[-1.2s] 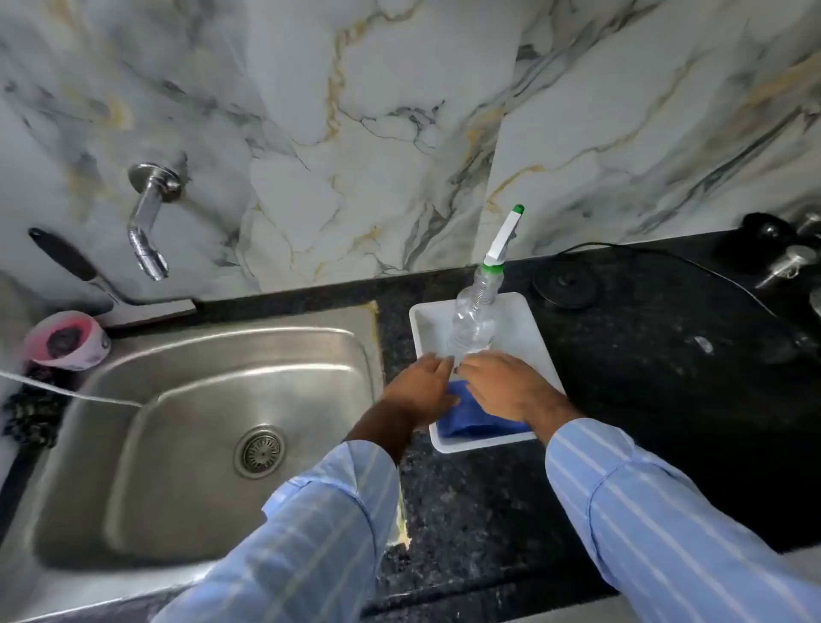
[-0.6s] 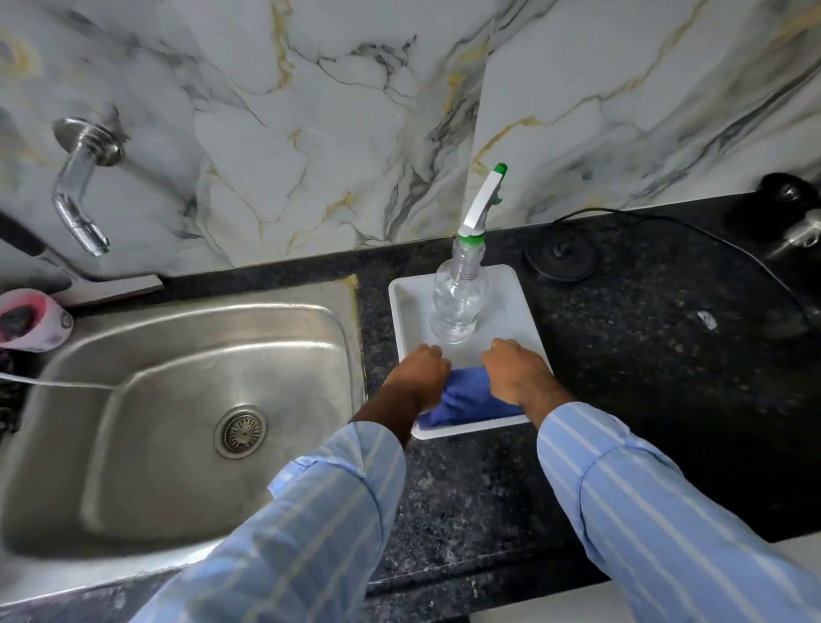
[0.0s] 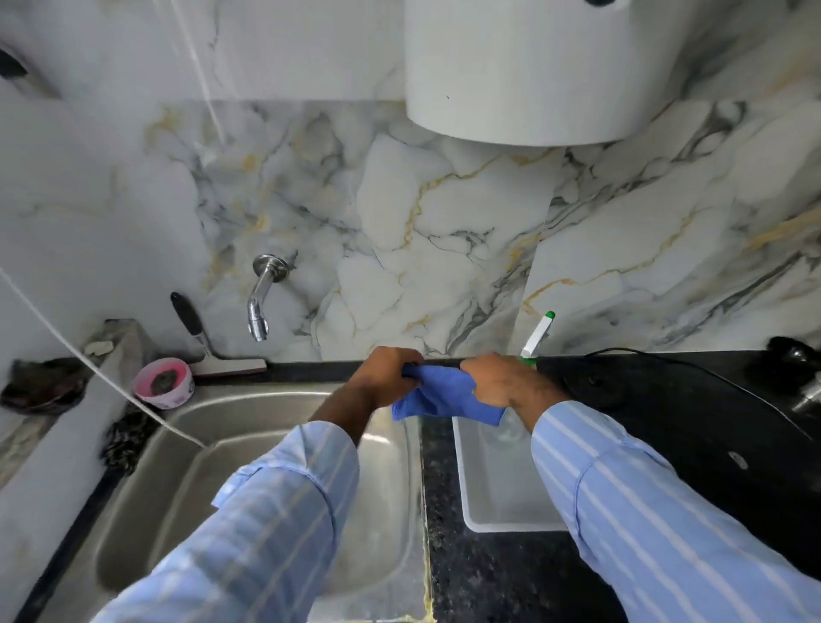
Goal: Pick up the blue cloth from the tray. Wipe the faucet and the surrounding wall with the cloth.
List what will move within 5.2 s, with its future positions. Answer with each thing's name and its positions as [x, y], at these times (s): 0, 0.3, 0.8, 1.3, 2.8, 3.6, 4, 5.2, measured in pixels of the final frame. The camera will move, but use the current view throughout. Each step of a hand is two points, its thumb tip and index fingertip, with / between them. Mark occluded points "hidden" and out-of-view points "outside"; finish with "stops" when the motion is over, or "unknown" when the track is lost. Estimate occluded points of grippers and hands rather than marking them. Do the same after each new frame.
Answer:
blue cloth: [444, 393] [365, 327] [262, 263] [278, 272] [288, 276] [278, 270] [276, 288] [267, 318]
left hand: [410, 382]/[420, 375] [328, 318]/[323, 298] [228, 253]/[214, 249] [280, 273]/[249, 263] [284, 279]/[276, 284] [285, 269]/[291, 283] [275, 294]/[256, 295] [276, 322]/[264, 325]
right hand: [474, 384]/[472, 380] [400, 314]/[401, 315] [303, 254]/[317, 255] [302, 242]/[312, 231] [271, 164]/[259, 117] stops

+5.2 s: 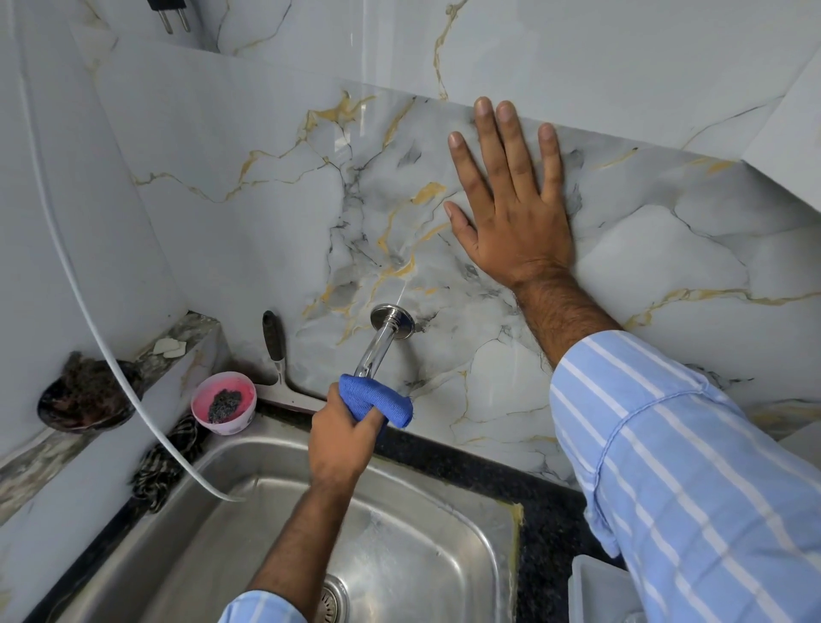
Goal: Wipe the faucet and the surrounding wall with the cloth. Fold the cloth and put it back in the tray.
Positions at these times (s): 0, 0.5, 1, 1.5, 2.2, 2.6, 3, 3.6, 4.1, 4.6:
blue cloth: [373, 401] [371, 403] [326, 381] [405, 329] [385, 384] [376, 389] [347, 404] [480, 545] outside outside
left hand: [381, 406]/[363, 401] [377, 422]/[347, 410] [339, 381]/[342, 373] [396, 353]/[380, 336] [365, 400]/[345, 361] [376, 411]/[347, 397] [343, 427]/[307, 364] [464, 564]/[435, 523] outside outside
right hand: [456, 195]/[469, 128] [456, 194]/[469, 125] [458, 194]/[469, 126] [456, 194]/[469, 125] [455, 193]/[470, 123] [459, 202]/[466, 133] [332, 459]/[347, 396] [520, 490]/[523, 508] outside outside

